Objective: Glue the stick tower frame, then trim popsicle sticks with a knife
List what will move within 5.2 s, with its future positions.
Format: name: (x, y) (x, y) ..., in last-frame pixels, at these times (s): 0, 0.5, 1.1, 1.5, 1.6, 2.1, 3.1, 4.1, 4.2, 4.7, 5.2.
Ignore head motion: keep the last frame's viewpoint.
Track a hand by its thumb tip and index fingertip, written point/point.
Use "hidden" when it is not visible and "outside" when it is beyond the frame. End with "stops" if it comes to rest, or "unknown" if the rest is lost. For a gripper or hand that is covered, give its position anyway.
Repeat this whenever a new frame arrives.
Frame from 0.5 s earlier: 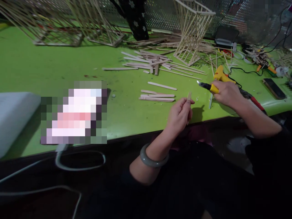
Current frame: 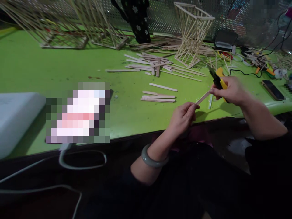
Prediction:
yellow and black utility knife: (221, 83) (212, 112) (210, 87) (213, 94) (223, 84) (232, 99) stops
wooden popsicle stick: (202, 99) (190, 104) (189, 106) (197, 107) (204, 100) (201, 96) (188, 103) hidden hidden hidden hidden
small bunch of popsicle sticks: (158, 97) (158, 97) (158, 97) (158, 97) (158, 97) (158, 97) (158, 97) (160, 88) (163, 85) stops
left hand: (198, 104)/(198, 110) (189, 97)/(186, 103) (192, 100)/(193, 105) (201, 108)/(200, 114) (199, 106)/(200, 111) (194, 104)/(199, 105) (160, 101)/(160, 107) (165, 112)/(166, 117) (165, 112)/(165, 117) (152, 111)/(156, 117) (155, 111)/(158, 118)
right hand: (207, 90)/(212, 91) (205, 118)/(211, 119) (213, 92)/(210, 90) (201, 101)/(205, 100) (209, 91)/(212, 92) (227, 100)/(228, 94) (197, 107)/(196, 108) (170, 90)/(168, 90) (172, 88)/(170, 89) (164, 120)/(156, 110) (188, 117)/(188, 104)

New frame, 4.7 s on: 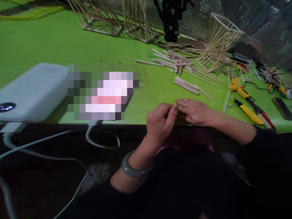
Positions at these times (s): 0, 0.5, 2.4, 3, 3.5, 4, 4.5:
small bunch of popsicle sticks: (187, 86) (187, 86) hidden (206, 82) (203, 86) (201, 84) (198, 74)
left hand: (176, 107)/(177, 113) (178, 107)/(177, 114) (192, 51)/(191, 64) (184, 62)/(184, 71) (188, 71)/(187, 78) unknown
right hand: (180, 118)/(173, 107) (202, 118)/(202, 106) unknown

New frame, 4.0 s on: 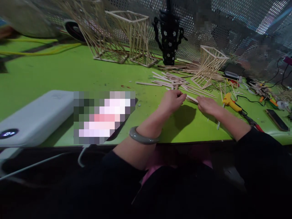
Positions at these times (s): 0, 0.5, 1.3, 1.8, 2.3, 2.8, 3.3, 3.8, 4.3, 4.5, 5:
small bunch of popsicle sticks: (195, 101) (190, 94) (191, 95) (194, 94) (194, 94) (191, 96) (191, 97) (191, 96) (190, 95) (186, 101) (175, 108)
right hand: (199, 104)/(197, 103) (187, 98)/(187, 97) (192, 96)/(192, 98) (193, 93)/(195, 98) (191, 93)/(192, 100) (195, 90)/(194, 97) (188, 99)/(190, 103) (186, 100)/(188, 101) (192, 101)/(193, 103) (187, 104)/(188, 106) (179, 90)/(178, 89)

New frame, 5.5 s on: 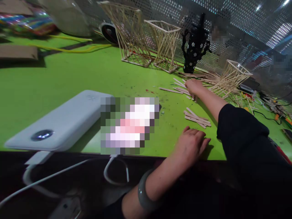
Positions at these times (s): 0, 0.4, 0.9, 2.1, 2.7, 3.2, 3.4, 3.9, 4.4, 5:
yellow and black utility knife: (258, 141) (258, 141) (258, 141) (258, 141) (256, 141) (243, 142) (234, 141) (236, 138) (259, 127) (238, 141)
wooden popsicle stick: hidden (180, 75) (192, 88) (211, 133) (212, 140) (217, 139) (218, 142) stops
wooden popsicle stick: hidden hidden hidden (241, 125) (235, 131) stops
left hand: (209, 139)/(204, 142) (208, 139)/(204, 142) (205, 135)/(201, 137) (215, 124)/(215, 126) (219, 131)/(219, 125) (222, 136)/(223, 135) (223, 138)/(223, 141) (222, 136)/(222, 140) (224, 138)/(224, 139) (223, 137)/(222, 141)

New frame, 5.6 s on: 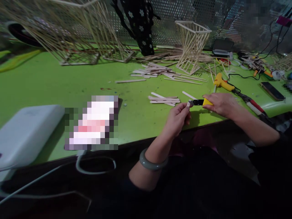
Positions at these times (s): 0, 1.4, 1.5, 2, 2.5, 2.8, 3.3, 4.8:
yellow and black utility knife: (207, 102) (207, 86) (202, 93) (196, 102) (200, 100) (196, 102) (200, 99) (202, 96)
left hand: (190, 106)/(191, 109) (193, 109)/(193, 111) (194, 109)/(193, 111) (195, 110)/(193, 114) stops
right hand: (203, 104)/(204, 96) (198, 92)/(196, 90) (194, 99)/(195, 97) (197, 107)/(198, 106) (194, 107)/(198, 108) (195, 107)/(195, 107) (194, 106)/(197, 107) (192, 105)/(194, 105)

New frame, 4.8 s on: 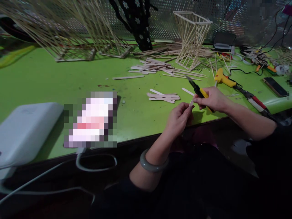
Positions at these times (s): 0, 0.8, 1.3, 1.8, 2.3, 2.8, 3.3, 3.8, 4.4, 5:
yellow and black utility knife: (202, 92) (215, 103) (199, 103) (201, 99) (201, 94) (197, 92) (231, 89) (200, 98) (202, 99) (211, 89)
wooden popsicle stick: (189, 109) (193, 104) (180, 107) (182, 107) (182, 107) (187, 110) (197, 89) (181, 103) (186, 105) (186, 104)
left hand: (193, 105)/(192, 112) (179, 98)/(177, 103) (185, 103)/(184, 105) (186, 103)/(187, 107) (186, 104)/(188, 104) (194, 106)/(193, 107) (182, 97)/(185, 103) (185, 101)/(186, 104) (189, 104)/(191, 107) (191, 105)/(191, 107)
right hand: (192, 101)/(194, 102) (203, 111)/(209, 111) (204, 104)/(200, 101) (204, 100)/(201, 99) (207, 93)/(204, 92) (190, 100)/(193, 99) (209, 91)/(209, 93) (200, 103)/(198, 98) (207, 98)/(202, 96) (211, 94)/(209, 90)

